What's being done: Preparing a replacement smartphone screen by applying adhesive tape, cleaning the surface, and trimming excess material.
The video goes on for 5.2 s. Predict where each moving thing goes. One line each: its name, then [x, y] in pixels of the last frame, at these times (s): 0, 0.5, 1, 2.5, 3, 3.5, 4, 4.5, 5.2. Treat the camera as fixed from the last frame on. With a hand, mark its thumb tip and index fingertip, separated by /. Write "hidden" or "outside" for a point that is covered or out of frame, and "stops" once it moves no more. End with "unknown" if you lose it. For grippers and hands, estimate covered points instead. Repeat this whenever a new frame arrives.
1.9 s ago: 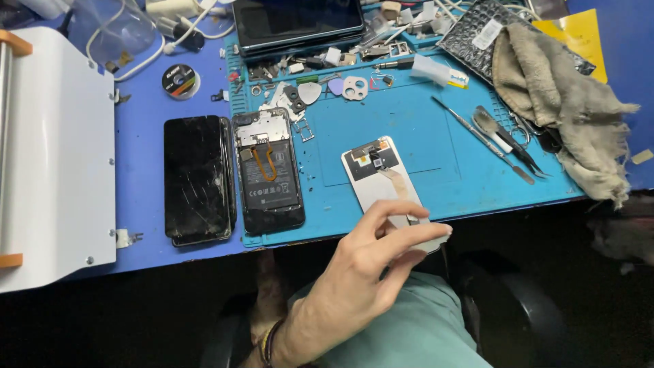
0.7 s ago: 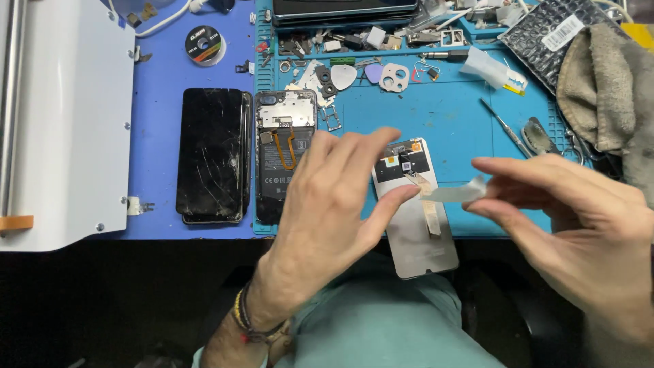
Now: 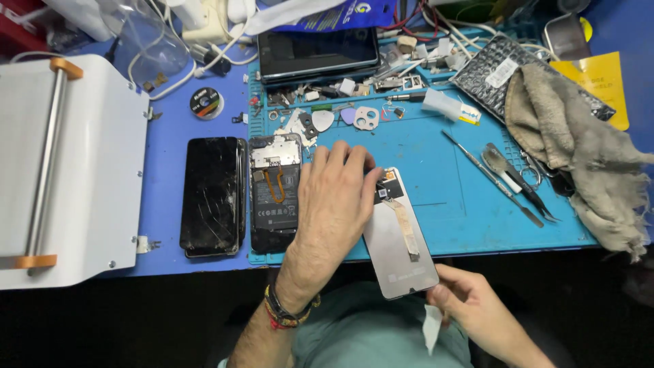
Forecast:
replacement phone screen: [396, 235] [417, 239] [411, 193] [404, 185] [404, 191] stops
strip of white adhesive tape: [432, 327] [462, 332] [449, 293] [415, 172] stops
left hand: [379, 174]/[367, 169] [349, 183]/[356, 137] [392, 154]/[383, 146] [408, 177]/[409, 148] [415, 179]/[414, 148] [419, 178]/[416, 149] [421, 178]/[416, 150] [422, 187]/[415, 149] [412, 168]/[410, 155]
right hand: [436, 284]/[427, 294] [442, 283]/[449, 300] [446, 241]/[445, 262] [433, 164]/[445, 150] [433, 159]/[445, 145] [430, 155]/[445, 141] [430, 154]/[445, 141] [429, 158]/[443, 144] [426, 156]/[452, 141]

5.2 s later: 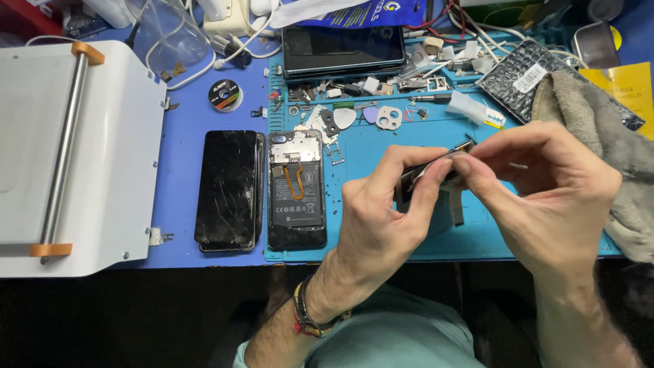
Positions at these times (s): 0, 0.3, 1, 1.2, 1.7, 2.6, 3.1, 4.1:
replacement phone screen: [434, 194] [431, 197] [435, 196] [434, 196] [430, 222] [431, 236] [438, 235] [441, 236]
strip of white adhesive tape: [441, 171] [437, 161] [441, 170] [440, 170] [440, 173] [438, 179] [443, 179] [440, 186]
left hand: [444, 170]/[442, 156] [433, 161]/[432, 156] [448, 169]/[444, 158] [447, 168]/[442, 159] [443, 172]/[443, 171] [434, 172]/[443, 173] [443, 173]/[418, 185] [444, 188]/[427, 197]
right hand: [456, 158]/[484, 144] [492, 142]/[505, 139] [472, 148]/[489, 157] [472, 145]/[487, 154] [447, 175]/[459, 161] [450, 176]/[453, 174] [472, 168]/[467, 175] [453, 184]/[451, 188]

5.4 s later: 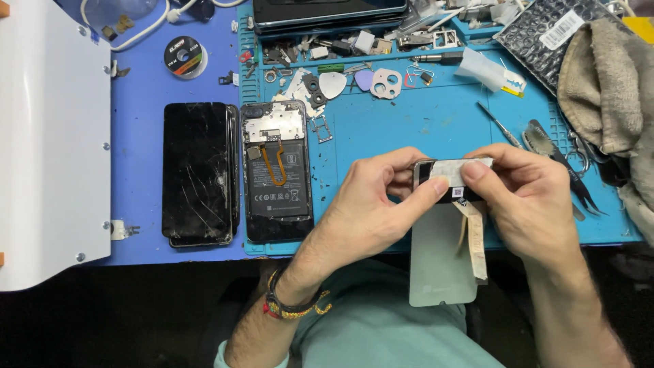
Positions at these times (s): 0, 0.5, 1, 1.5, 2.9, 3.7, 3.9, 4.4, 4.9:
replacement phone screen: [446, 233] [434, 233] [450, 235] [428, 235] [437, 237] [446, 220] [451, 218] [445, 222] [445, 218]
strip of white adhesive tape: [458, 172] [442, 180] [458, 174] [444, 184] [462, 177] [468, 162] [467, 159] [461, 158] [458, 149]
left hand: [445, 183]/[438, 191] [451, 178]/[430, 186] [456, 179]/[444, 186] [456, 170]/[432, 187] [442, 181]/[425, 199] [441, 171]/[422, 185] [441, 170]/[422, 185] [436, 163]/[415, 179] [435, 162]/[423, 172]
right hand: [466, 166]/[460, 169] [467, 166]/[458, 176] [477, 163]/[472, 174] [463, 175]/[461, 180] [475, 157]/[464, 170] [494, 155]/[484, 173] [507, 146]/[490, 183] [496, 157]/[484, 179] [494, 148]/[478, 180]

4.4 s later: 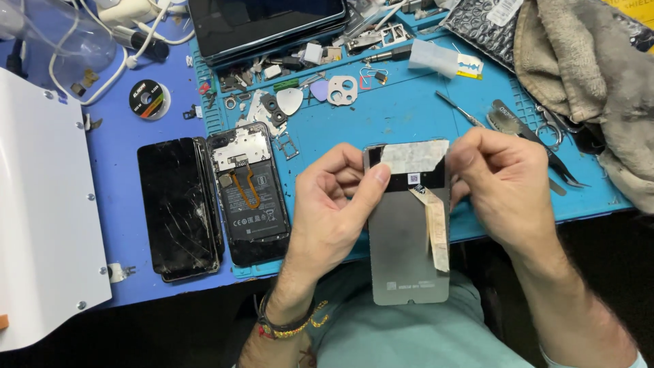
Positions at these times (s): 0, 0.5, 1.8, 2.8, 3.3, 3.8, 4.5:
replacement phone screen: [409, 223] [408, 218] [403, 231] [417, 233] [428, 235] [413, 229] [421, 245]
strip of white adhesive tape: [414, 156] [410, 148] [407, 177] [405, 166] [412, 168] [404, 169] [405, 171]
left hand: [384, 168]/[368, 186] [383, 166]/[376, 178] [408, 181]/[396, 177] [399, 188]/[396, 179] [393, 187]/[408, 175] [385, 164]/[378, 192] [395, 176]/[399, 187]
right hand: [451, 148]/[447, 171] [447, 139]/[442, 173] [427, 163]/[429, 185] [431, 155]/[425, 177] [422, 165]/[434, 178] [413, 165]/[426, 187] [433, 152]/[436, 193]

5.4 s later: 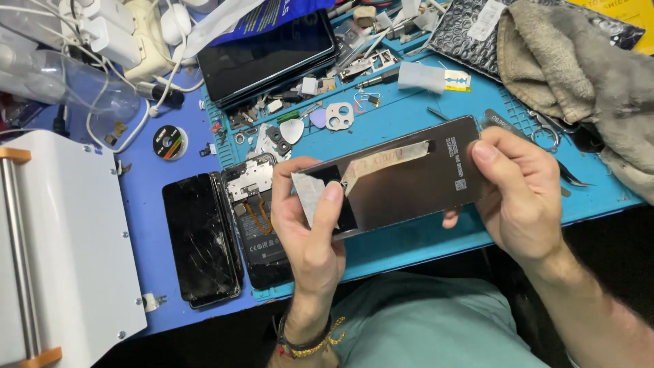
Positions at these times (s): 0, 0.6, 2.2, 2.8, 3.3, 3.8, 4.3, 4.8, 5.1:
replacement phone screen: [393, 179] [385, 175] [409, 211] [415, 216] [410, 215] stops
grey cleaning cloth: [577, 77] [577, 77] [577, 77] [577, 77] [612, 63] outside [460, 307] [461, 289] [472, 301]
left hand: [334, 187]/[321, 174] [335, 187]/[323, 172] outside [419, 257]/[395, 211] [399, 255]/[377, 216] outside/[465, 336] [453, 316]/[435, 309] [449, 289]/[439, 283] [466, 319]/[457, 277]
right hand: [478, 148]/[462, 170] [487, 140]/[460, 141] [425, 240]/[408, 184] [442, 226]/[432, 184] [613, 24]/[609, 11] outside/[510, 362] [461, 298]/[460, 302] [468, 275]/[465, 268] [499, 285]/[495, 280]

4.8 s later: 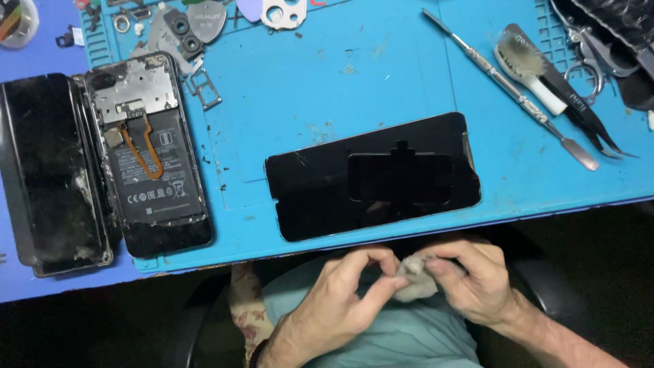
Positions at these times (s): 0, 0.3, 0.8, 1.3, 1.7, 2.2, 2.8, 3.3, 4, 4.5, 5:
replacement phone screen: [373, 177] [373, 177] [373, 177] [373, 177] [373, 177] [373, 177] [373, 177] [373, 177] [363, 182] [356, 183] [356, 179]
grey cleaning cloth: [417, 277] [420, 304] outside outside outside outside outside [517, 232] [440, 225] [431, 157] [437, 186]
left hand: [403, 282]/[393, 272] [420, 326]/[417, 271] [384, 364]/[393, 343] outside outside outside outside/[421, 355] [379, 252]/[400, 208] [391, 214]/[398, 205] [386, 226]/[405, 200] [393, 249]/[404, 206]
right hand: [429, 263]/[426, 253] [467, 286]/[462, 275] [457, 351]/[458, 339] outside/[430, 312] outside/[446, 319] outside/[423, 355] outside [536, 241]/[481, 197] [465, 239]/[430, 191] [450, 193]/[425, 158] [451, 208]/[428, 173]

